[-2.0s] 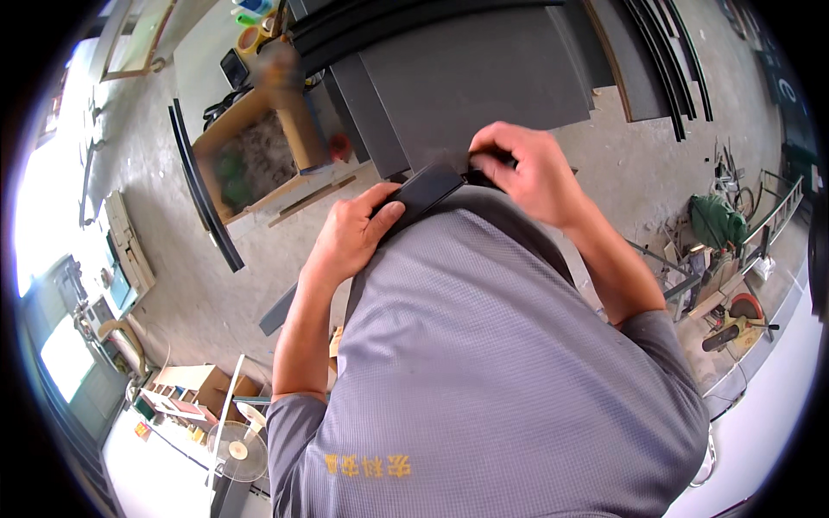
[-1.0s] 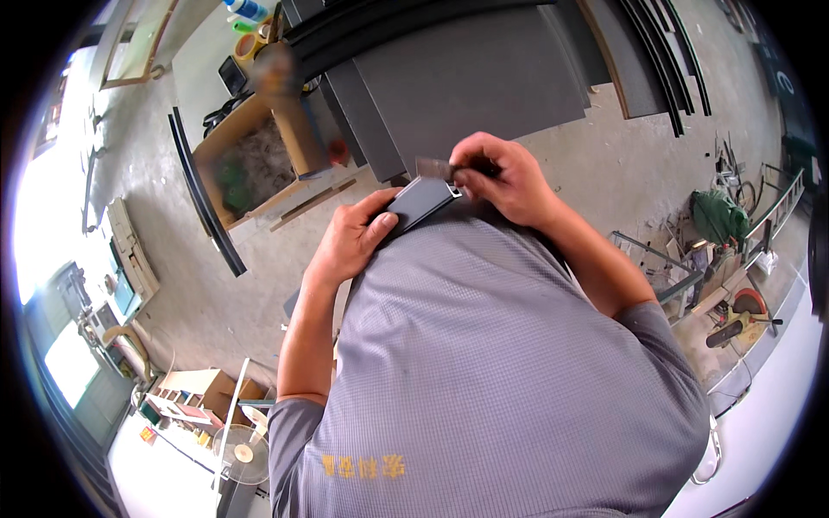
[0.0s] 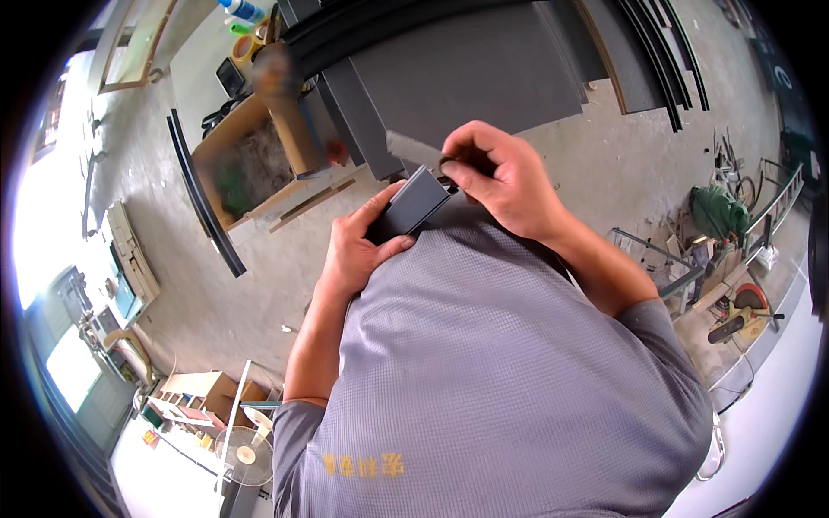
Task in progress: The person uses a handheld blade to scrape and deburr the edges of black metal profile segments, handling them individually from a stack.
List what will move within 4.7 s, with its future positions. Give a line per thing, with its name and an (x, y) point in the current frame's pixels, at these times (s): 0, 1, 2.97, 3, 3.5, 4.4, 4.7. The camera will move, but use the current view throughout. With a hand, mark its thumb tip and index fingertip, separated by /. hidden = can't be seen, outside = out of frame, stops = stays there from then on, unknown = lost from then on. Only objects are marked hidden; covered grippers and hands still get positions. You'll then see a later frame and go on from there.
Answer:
flat steel scraper blade: (430, 157) (456, 166) (426, 170) (426, 169) (420, 161) (430, 155) (436, 157)
left hand: (416, 244)/(399, 186) (387, 201)/(394, 202) (398, 222)/(385, 223) (398, 221)/(385, 221) (398, 223)/(382, 211) (398, 228)/(380, 212) (400, 232)/(381, 215)

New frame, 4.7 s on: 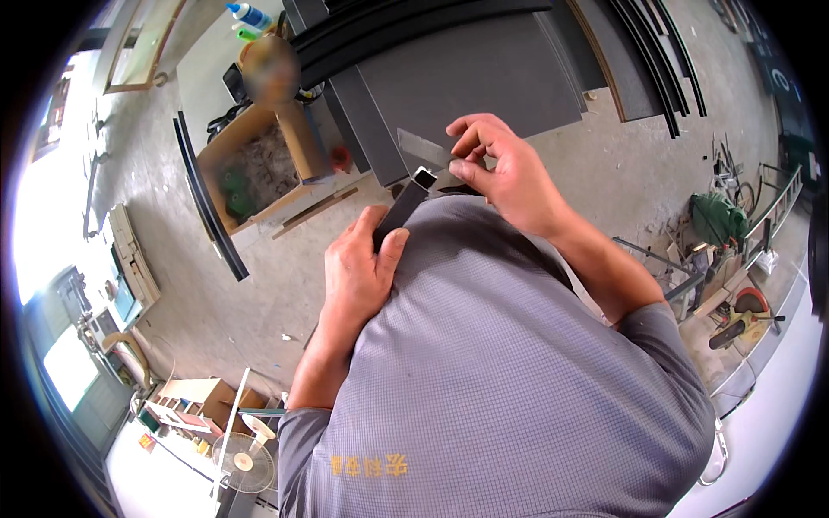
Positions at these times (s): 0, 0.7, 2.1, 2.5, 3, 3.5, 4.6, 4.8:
black metal profile segment: (399, 210) (403, 215) (411, 217) (412, 217) (412, 219) (403, 212) (384, 253) (383, 253)
flat steel scraper blade: (440, 157) (440, 164) (468, 175) (477, 168) (474, 171) (463, 172) (456, 190) (461, 187)
left hand: (404, 230)/(385, 214) (407, 235)/(390, 217) (415, 239)/(404, 191) (415, 239)/(405, 196) (419, 243)/(404, 198) (401, 224)/(381, 226) (393, 214)/(393, 253) (396, 214)/(393, 257)
right hand: (455, 168)/(462, 160) (457, 165)/(461, 162) (479, 180)/(478, 172) (485, 170)/(477, 163) (483, 181)/(475, 176) (477, 175)/(475, 167) (457, 188)/(459, 185) (461, 186)/(464, 181)

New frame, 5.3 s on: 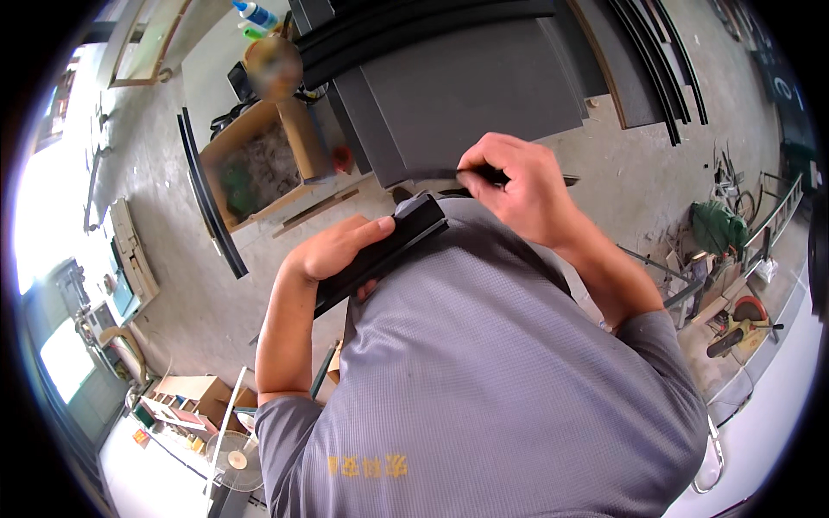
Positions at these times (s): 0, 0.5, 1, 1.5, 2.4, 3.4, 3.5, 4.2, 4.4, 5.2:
black metal profile segment: (381, 251) (371, 259) (372, 258) (374, 266) (411, 246) (400, 213) (401, 213) (405, 217) stops
flat steel scraper blade: (461, 175) (439, 208) (434, 213) (452, 209) (515, 201) (452, 189) stops
left hand: (390, 212)/(389, 254) (392, 216)/(385, 266) (393, 210)/(386, 259) (398, 221)/(388, 266) (406, 239)/(386, 265) (395, 229)/(365, 256) stops
right hand: (465, 182)/(466, 173) (474, 195)/(458, 200) (464, 196)/(455, 200) (480, 209)/(470, 205) (498, 219)/(484, 211) (478, 206)/(472, 200) (480, 206)/(474, 202) (480, 207)/(472, 201) (483, 197)/(474, 192) (463, 186)/(470, 194)

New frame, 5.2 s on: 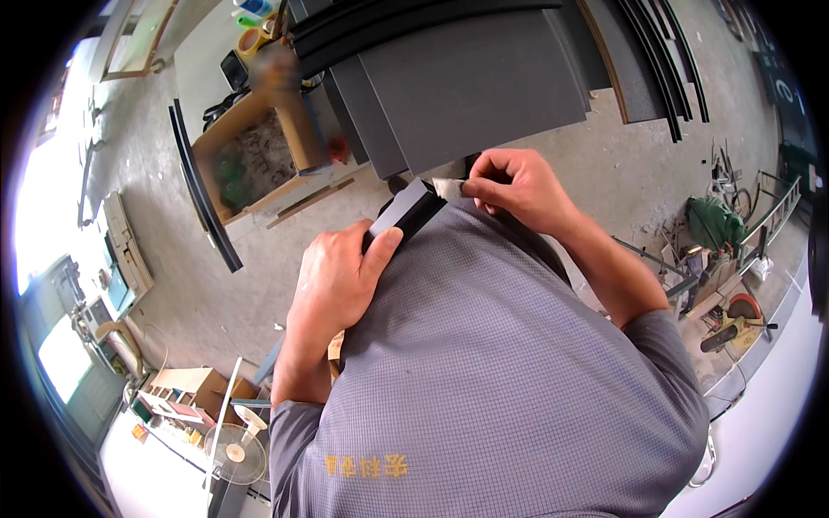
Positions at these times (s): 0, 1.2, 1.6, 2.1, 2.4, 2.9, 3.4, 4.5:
black metal profile segment: (403, 215) (392, 210) (399, 212) (392, 225) (391, 227) (387, 236) (380, 244) (384, 248)
flat steel scraper blade: (455, 189) (448, 154) (436, 171) (434, 177) (430, 180) (436, 193) (435, 167) (432, 167)
left hand: (395, 226)/(367, 249) (389, 220)/(375, 240) (394, 223)/(380, 247) (373, 210)/(383, 248) (372, 212)/(382, 252) (365, 220)/(376, 253) (362, 225)/(391, 244) (366, 231)/(374, 252)
right hand: (464, 181)/(471, 188) (455, 160)/(466, 171) (445, 171)/(456, 182) (443, 177)/(461, 183) (439, 179)/(462, 183) (447, 191)/(459, 190) (438, 183)/(455, 175) (439, 182)/(456, 168)

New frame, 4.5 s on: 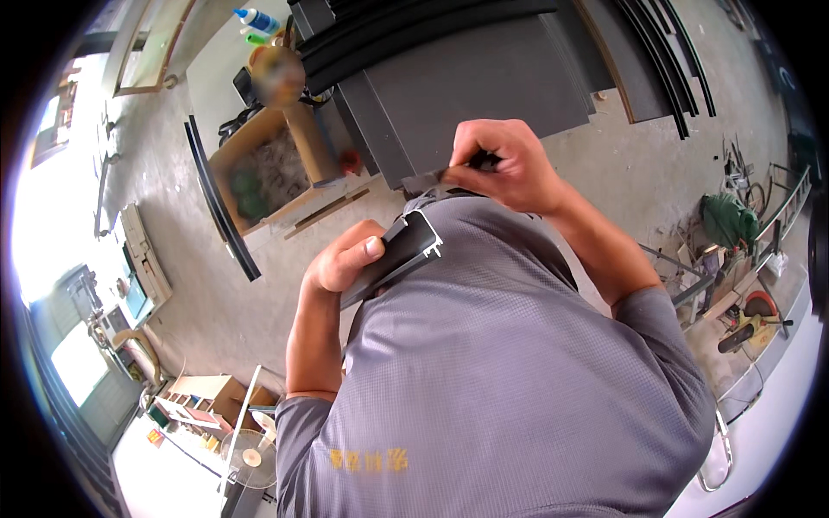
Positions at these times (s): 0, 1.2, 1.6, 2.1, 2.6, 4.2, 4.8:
black metal profile segment: (394, 256) (396, 267) (399, 260) (403, 261) (404, 258) (413, 206) (418, 217)
flat steel scraper blade: (435, 179) (437, 241) (442, 174) (444, 186) (437, 200) (452, 152) (443, 173)
left hand: (375, 240)/(385, 261) (388, 250)/(387, 268) (379, 249)/(386, 266) (390, 244)/(389, 265) (388, 237)/(384, 261) (413, 217)/(395, 203) (423, 236)/(404, 211)
right hand: (443, 192)/(458, 179) (448, 239)/(461, 222) (448, 185)/(461, 169) (447, 196)/(462, 184) (444, 197)/(459, 187) (461, 160)/(476, 165) (452, 175)/(473, 175)

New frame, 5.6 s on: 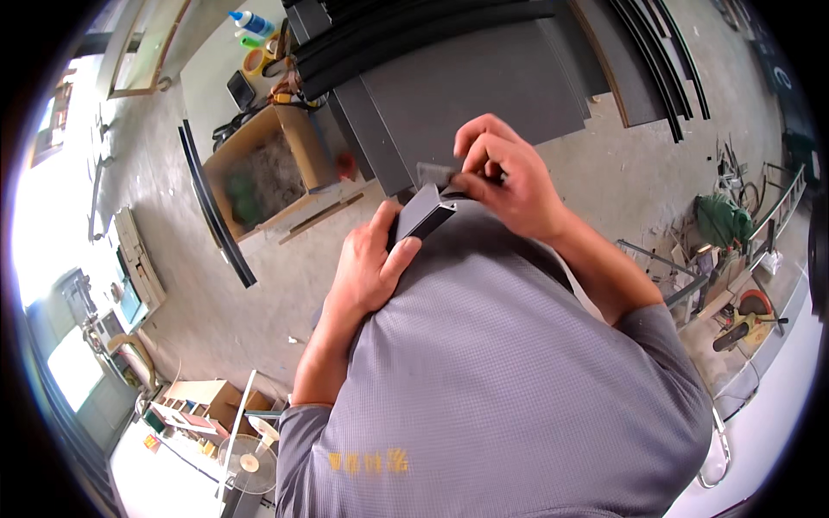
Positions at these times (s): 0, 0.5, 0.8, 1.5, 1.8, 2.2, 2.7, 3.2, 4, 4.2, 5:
black metal profile segment: (416, 220) (414, 214) (414, 215) (412, 217) (411, 217) (412, 216) (411, 216) (411, 217) (411, 207) (410, 207) (400, 204)
flat steel scraper blade: (444, 176) (461, 152) (475, 174) (475, 181) (471, 177) (474, 150) (455, 164) (446, 175) (451, 161) (481, 195) (470, 226)
left hand: (422, 240)/(402, 216) (425, 231)/(395, 215) (427, 232)/(393, 220) (426, 232)/(392, 223) (425, 233)/(391, 222) (425, 237)/(391, 226) (424, 236)/(392, 223) (424, 235)/(393, 217) (418, 231)/(391, 213) (415, 229)/(389, 213) (408, 229)/(387, 216)
right hand: (455, 179)/(475, 177) (476, 159)/(495, 158) (474, 177)/(494, 172) (472, 181)/(493, 174) (463, 181)/(484, 172) (477, 152)/(494, 147) (462, 168)/(474, 173) (457, 174)/(473, 175) (463, 172)/(463, 167) (470, 195)/(469, 195) (471, 227)/(475, 219)

